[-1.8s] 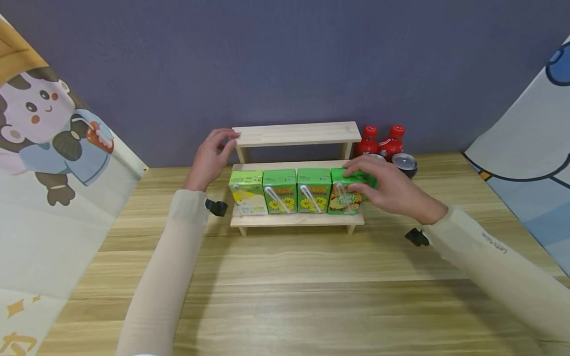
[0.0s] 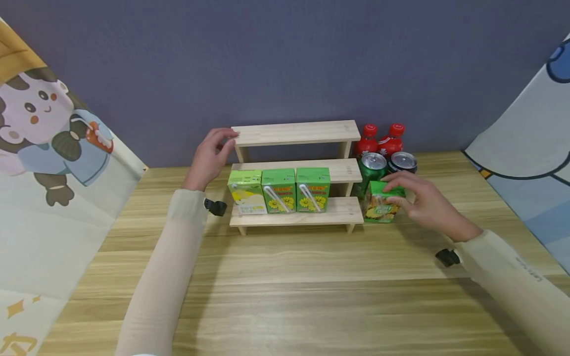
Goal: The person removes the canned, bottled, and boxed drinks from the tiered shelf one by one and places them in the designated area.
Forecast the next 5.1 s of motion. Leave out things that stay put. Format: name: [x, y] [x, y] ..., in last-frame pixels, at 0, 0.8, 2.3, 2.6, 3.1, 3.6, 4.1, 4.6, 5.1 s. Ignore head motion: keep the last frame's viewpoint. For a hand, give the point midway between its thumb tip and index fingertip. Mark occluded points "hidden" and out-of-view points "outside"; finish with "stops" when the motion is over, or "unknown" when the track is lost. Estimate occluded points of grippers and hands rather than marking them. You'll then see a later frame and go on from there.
green drink carton with orange-brown picture: [382, 202] [379, 197] [376, 194] [378, 188] stops
right hand: [390, 198] [388, 196] [382, 190] [368, 189] [336, 187] [317, 190] stops

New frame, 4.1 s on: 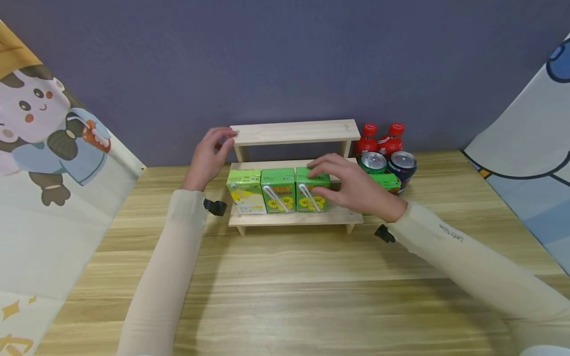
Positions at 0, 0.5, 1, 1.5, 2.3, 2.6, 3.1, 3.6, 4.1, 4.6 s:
green drink carton with yellow flowers: [313, 190] [312, 189] [313, 191] [333, 193] [402, 191] [425, 188] [433, 202] [421, 208] [416, 206] [412, 202]
right hand: [313, 187] [313, 186] [315, 190] [338, 195] [411, 191] [432, 187] [441, 200] [427, 205] [426, 202] [423, 197]

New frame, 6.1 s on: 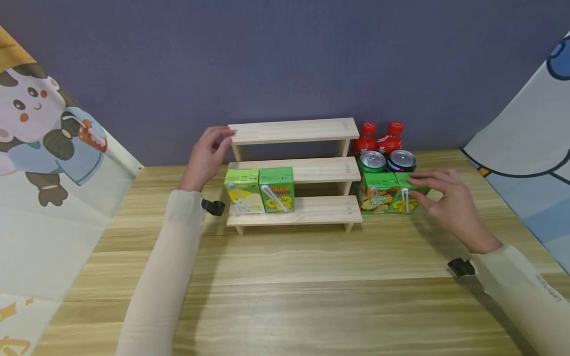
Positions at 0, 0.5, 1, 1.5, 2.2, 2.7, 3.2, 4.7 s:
green drink carton with yellow flowers: [277, 190] [277, 190] [277, 190] [277, 190] [277, 190] [277, 190] [278, 194] [374, 209]
right hand: [416, 189] [404, 186] [364, 182] [302, 187] [279, 187] [278, 187] [280, 195] [381, 213]

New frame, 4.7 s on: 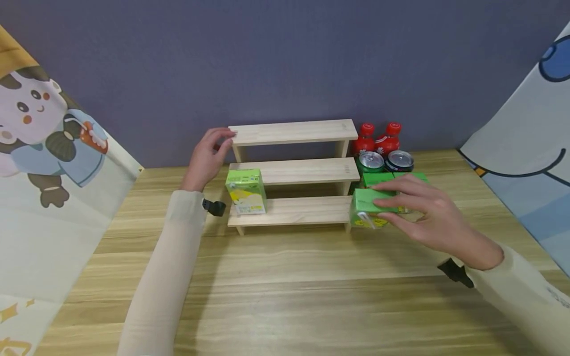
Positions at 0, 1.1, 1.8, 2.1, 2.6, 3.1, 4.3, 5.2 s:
green drink carton with yellow flowers: [373, 209] [386, 223] [382, 220] [381, 215] [381, 210] [381, 210] hidden [384, 206]
right hand: [380, 212] [396, 224] [395, 220] [393, 214] [392, 208] [391, 208] [331, 197] [266, 194]

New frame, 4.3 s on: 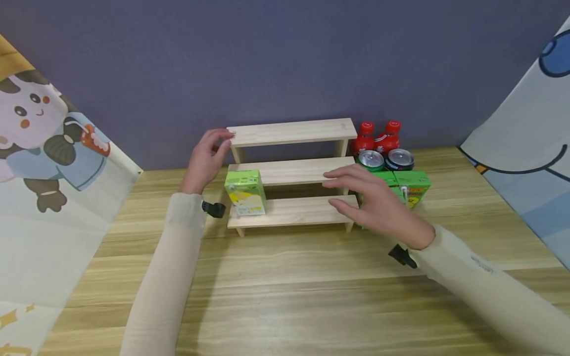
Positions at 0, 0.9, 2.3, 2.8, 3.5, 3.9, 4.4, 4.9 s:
light green, yellow and white drink carton: [246, 193] [246, 193] [246, 194] [245, 197] [260, 196] [280, 201] [332, 213] [363, 222]
right hand: [330, 197] [265, 195] [249, 186] [249, 195] [267, 195] [289, 203] [343, 215] [376, 223]

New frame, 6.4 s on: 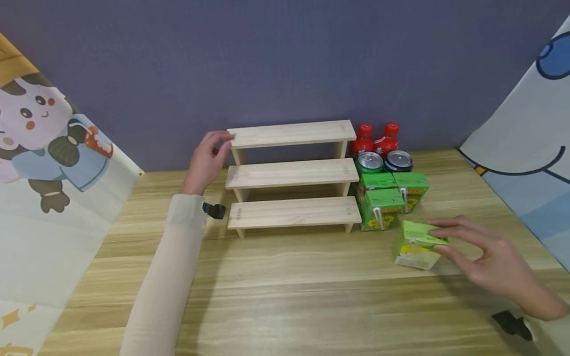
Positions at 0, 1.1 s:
light green, yellow and white drink carton: [419, 245] [422, 225]
right hand: [437, 245] [444, 226]

